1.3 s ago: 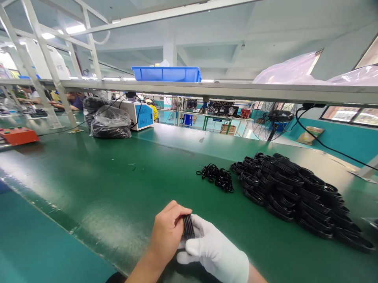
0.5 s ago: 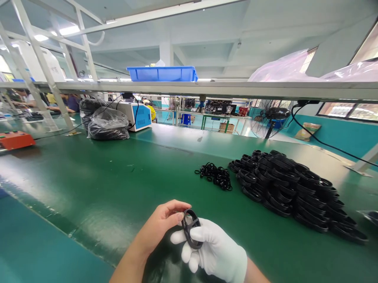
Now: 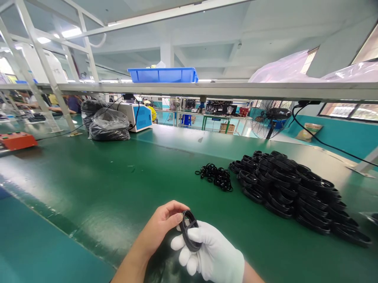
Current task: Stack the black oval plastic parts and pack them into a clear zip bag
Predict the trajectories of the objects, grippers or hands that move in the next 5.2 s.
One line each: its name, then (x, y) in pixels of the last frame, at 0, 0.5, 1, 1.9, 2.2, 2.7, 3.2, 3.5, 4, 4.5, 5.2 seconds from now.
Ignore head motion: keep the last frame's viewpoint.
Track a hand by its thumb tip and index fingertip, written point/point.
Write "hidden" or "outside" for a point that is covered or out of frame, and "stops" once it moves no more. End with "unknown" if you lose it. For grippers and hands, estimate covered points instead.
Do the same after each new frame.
black oval plastic part: (191, 230) (192, 216) (191, 224) (192, 222) (191, 234) (190, 233) (189, 232) (191, 230) (192, 216) (195, 218) (194, 223)
left hand: (184, 214)/(188, 211) (180, 208)/(184, 213) (188, 234)/(188, 239) (179, 213)/(181, 209) (174, 213)/(175, 213) (170, 214)/(173, 216) (170, 216)/(173, 218) (179, 237)/(186, 235) (195, 229)/(190, 235) (194, 230)/(193, 231) (189, 231)/(188, 232)
right hand: (189, 231)/(179, 231) (191, 230)/(185, 213) (188, 246)/(181, 220) (192, 237)/(187, 215) (197, 233)/(194, 207) (194, 248)/(187, 217) (199, 240)/(188, 208) (208, 208)/(205, 196) (195, 221)/(189, 203) (193, 226)/(191, 211) (189, 247)/(183, 213)

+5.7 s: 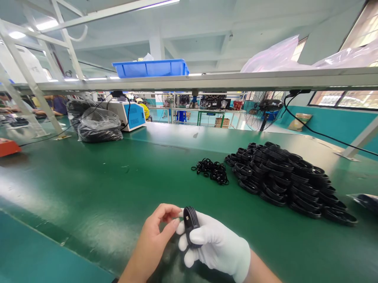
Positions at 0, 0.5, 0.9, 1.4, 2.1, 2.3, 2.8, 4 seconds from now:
black oval plastic part: (191, 226) (187, 216) (183, 219) (181, 218) (180, 225) (180, 224) (186, 218) (187, 226)
left hand: (177, 219)/(180, 216) (190, 232)/(189, 230) (183, 234)/(182, 230) (182, 233)/(179, 236) (179, 240)/(172, 248) (179, 239)/(172, 248) (187, 234)/(187, 235) (181, 235)/(180, 239)
right hand: (192, 238)/(182, 220) (201, 201)/(187, 206) (199, 204)/(196, 204) (188, 221)/(187, 230) (185, 236)/(188, 239) (186, 233)/(188, 237) (184, 231)/(181, 207) (184, 252)/(177, 223)

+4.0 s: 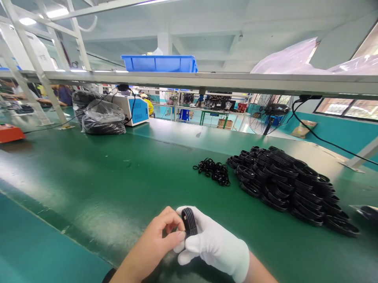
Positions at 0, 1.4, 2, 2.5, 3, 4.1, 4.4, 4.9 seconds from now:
black oval plastic part: (189, 223) (186, 224) (190, 219) (187, 231) (186, 220) (196, 227) (196, 227) (229, 209)
left hand: (182, 231)/(181, 236) (182, 232)/(176, 241) (181, 223)/(183, 230) (181, 214)/(192, 210) (179, 207)/(184, 201) (172, 205)/(171, 213) (193, 209)/(194, 197) (205, 236)/(215, 215)
right hand: (186, 248)/(179, 220) (179, 250)/(180, 214) (182, 244)/(184, 209) (196, 218)/(175, 236) (195, 205)/(173, 223) (209, 196)/(208, 190) (215, 193)/(213, 186) (303, 209)/(289, 194)

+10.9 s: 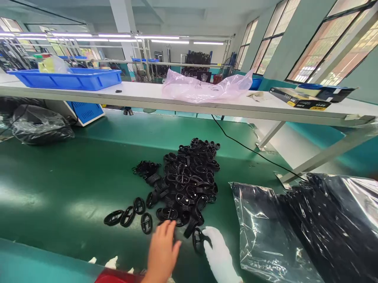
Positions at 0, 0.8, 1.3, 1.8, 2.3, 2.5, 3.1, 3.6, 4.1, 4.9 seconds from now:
stack of black oval plastic parts: hidden (197, 216) (209, 227) (215, 236) (224, 240) (221, 233) (221, 247) (218, 245) (214, 247) (213, 247)
black oval plastic part: (198, 240) (199, 240) (199, 240) (199, 240) hidden hidden hidden hidden (206, 245) (206, 246)
left hand: (173, 239)/(174, 222) (181, 218)/(181, 214) (168, 212)/(166, 207) (180, 222)/(182, 217) (211, 248)/(220, 246) (219, 248)/(217, 246) (214, 234)/(222, 228) (200, 254)/(204, 228) (212, 263)/(213, 232) (210, 262)/(214, 233)
right hand: (210, 242)/(203, 234) (202, 225)/(199, 207) (213, 240)/(214, 217) (221, 245)/(216, 227) (227, 248)/(222, 221) (246, 226)/(226, 220) (228, 264)/(217, 236) (219, 252)/(217, 237) (218, 250)/(216, 237) (214, 249)/(214, 236)

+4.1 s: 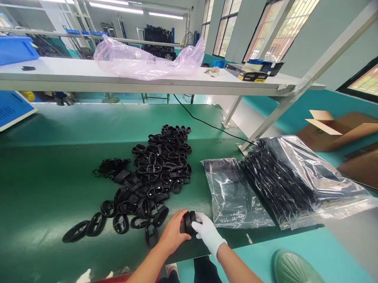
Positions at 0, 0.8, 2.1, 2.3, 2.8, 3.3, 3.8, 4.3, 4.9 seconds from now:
left hand: (189, 237)/(189, 211) (187, 238)/(189, 211) (182, 215)/(188, 214) (182, 215)/(188, 214) (172, 208)/(177, 204) (181, 234)/(173, 220) (175, 243)/(177, 216) (182, 239)/(182, 212) (185, 232)/(184, 209)

